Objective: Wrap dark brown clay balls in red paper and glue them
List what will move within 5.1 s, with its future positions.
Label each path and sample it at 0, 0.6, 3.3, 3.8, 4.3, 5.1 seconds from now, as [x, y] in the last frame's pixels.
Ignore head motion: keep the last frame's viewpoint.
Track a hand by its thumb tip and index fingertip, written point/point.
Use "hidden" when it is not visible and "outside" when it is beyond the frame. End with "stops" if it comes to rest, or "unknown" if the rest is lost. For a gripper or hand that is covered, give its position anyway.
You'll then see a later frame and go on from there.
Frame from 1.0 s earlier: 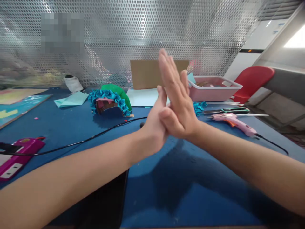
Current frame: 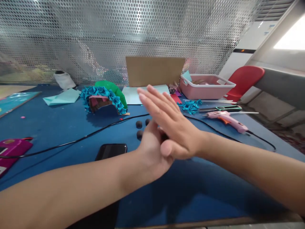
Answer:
dark brown clay ball: hidden [162, 132] hidden hidden [167, 129] [160, 124]
left hand: [156, 113]/[178, 111] [146, 108]/[160, 114] [139, 72]/[173, 72] [148, 98]/[170, 92] [155, 106]/[175, 104] [111, 97]/[127, 100]
right hand: [166, 167]/[136, 107] [169, 132]/[165, 122] [154, 139]/[141, 79] [158, 131]/[142, 77] [181, 98]/[146, 91] [160, 127]/[159, 124]

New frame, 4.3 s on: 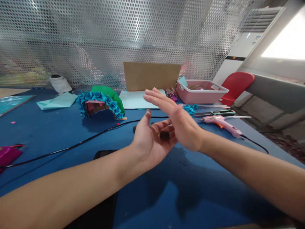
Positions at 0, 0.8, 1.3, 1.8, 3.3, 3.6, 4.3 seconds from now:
dark brown clay ball: [164, 135] [158, 129] [156, 134] stops
dark brown clay ball: hidden hidden [173, 132] [163, 122] hidden hidden [190, 121]
left hand: [152, 112]/[172, 110] [108, 104]/[124, 106] [116, 107]/[128, 112] [129, 91]/[153, 98] [139, 91]/[176, 95] [139, 87]/[176, 98] [125, 163]/[121, 147]
right hand: [176, 109]/[143, 99] [157, 133]/[156, 130] [176, 131]/[173, 127] [170, 127]/[162, 116] [126, 137]/[125, 60] [150, 151]/[136, 82] [181, 125]/[181, 122]

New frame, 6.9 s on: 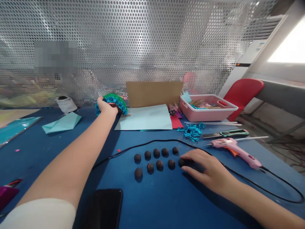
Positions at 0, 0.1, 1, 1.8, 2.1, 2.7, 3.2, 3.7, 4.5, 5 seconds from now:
dark brown clay ball: [175, 151] [175, 151] [175, 151] [178, 152] [173, 172] [114, 136] [115, 139] stops
dark brown clay ball: [138, 174] [138, 174] [138, 174] [138, 174] [138, 174] [138, 174] [138, 174] [129, 154] [124, 140] [124, 140]
dark brown clay ball: [150, 168] [150, 168] [150, 168] [150, 168] [150, 168] [150, 168] [150, 168] [150, 168] [154, 169] [111, 141]
dark brown clay ball: [182, 163] [182, 162] [161, 171] [115, 143] [105, 137] stops
right hand: [185, 166]/[181, 160] [185, 165]/[180, 159] [180, 184]/[179, 173] [179, 158]/[176, 153] [178, 184]/[176, 171] [185, 179]/[180, 166] [185, 175]/[180, 166] [184, 174]/[180, 169] [185, 169]/[180, 166] [184, 169]/[179, 166]

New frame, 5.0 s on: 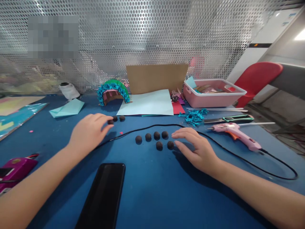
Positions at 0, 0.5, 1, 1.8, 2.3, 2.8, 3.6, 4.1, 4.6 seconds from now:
dark brown clay ball: [139, 139] [139, 139] [117, 123] hidden hidden hidden [113, 125] stops
dark brown clay ball: [148, 137] [148, 137] [148, 137] [139, 126] hidden hidden [123, 124] stops
dark brown clay ball: [157, 135] [157, 135] [157, 135] [157, 135] [157, 135] [139, 130] [101, 133] stops
dark brown clay ball: [111, 122] hidden hidden [105, 125] stops
dark brown clay ball: [159, 146] [159, 146] [159, 146] [159, 146] [159, 146] [159, 146] [160, 146] [119, 134] [107, 133]
dark brown clay ball: [171, 145] [171, 145] [171, 145] [171, 145] [171, 145] [171, 145] [171, 145] [171, 144] [122, 131]
left hand: [115, 126]/[115, 123] [129, 132]/[128, 127] [119, 127]/[120, 122] [139, 129]/[139, 123] [140, 127]/[139, 121] [138, 133]/[139, 127] [155, 141]/[153, 136] [122, 138]/[124, 134] [107, 138]/[110, 130]
right hand: [178, 142]/[173, 139] [178, 141]/[174, 139] [178, 142]/[173, 142] [180, 141]/[176, 141] [180, 140]/[176, 141] [181, 144]/[176, 145] [179, 144]/[175, 143] [172, 148]/[171, 144] [121, 134]/[119, 132]

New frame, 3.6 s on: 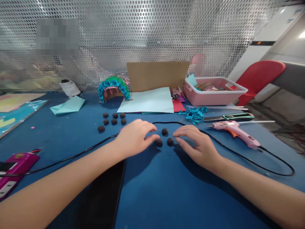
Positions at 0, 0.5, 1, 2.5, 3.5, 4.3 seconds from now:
dark brown clay ball: [165, 132] [165, 132] [165, 132] [113, 128] [116, 129] [117, 128]
dark brown clay ball: [159, 142] [119, 130] [107, 130] hidden [99, 128] [99, 128]
dark brown clay ball: [170, 142] [170, 140] [122, 127] hidden [108, 130] [108, 130]
left hand: [154, 137]/[153, 132] [122, 133]/[123, 129] [107, 133]/[110, 126] [101, 130]/[103, 122] [91, 127]/[90, 123] [112, 176]/[117, 152]
right hand: [178, 139]/[174, 138] [171, 143]/[170, 140] [121, 130]/[119, 127] [106, 131]/[105, 126] [121, 131]/[118, 126] [180, 82]/[180, 77]

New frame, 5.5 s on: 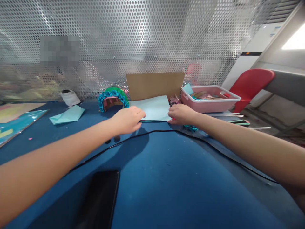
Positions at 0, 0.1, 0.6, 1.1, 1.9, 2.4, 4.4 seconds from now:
red paper sheet: [157, 116] [157, 116] [157, 116] [160, 117] [158, 112] hidden [187, 134]
light blue paper sheet: [151, 108] [151, 108] [149, 105] [151, 105] [151, 103] hidden [129, 121]
left hand: [141, 123]/[143, 119] [143, 121]/[145, 116] [147, 119]/[149, 115] [146, 121]/[148, 116] [150, 118]/[152, 113] unknown
right hand: [170, 121]/[167, 116] [167, 121]/[163, 115] [160, 116]/[158, 111] [168, 123]/[165, 117] [167, 119]/[164, 113] unknown

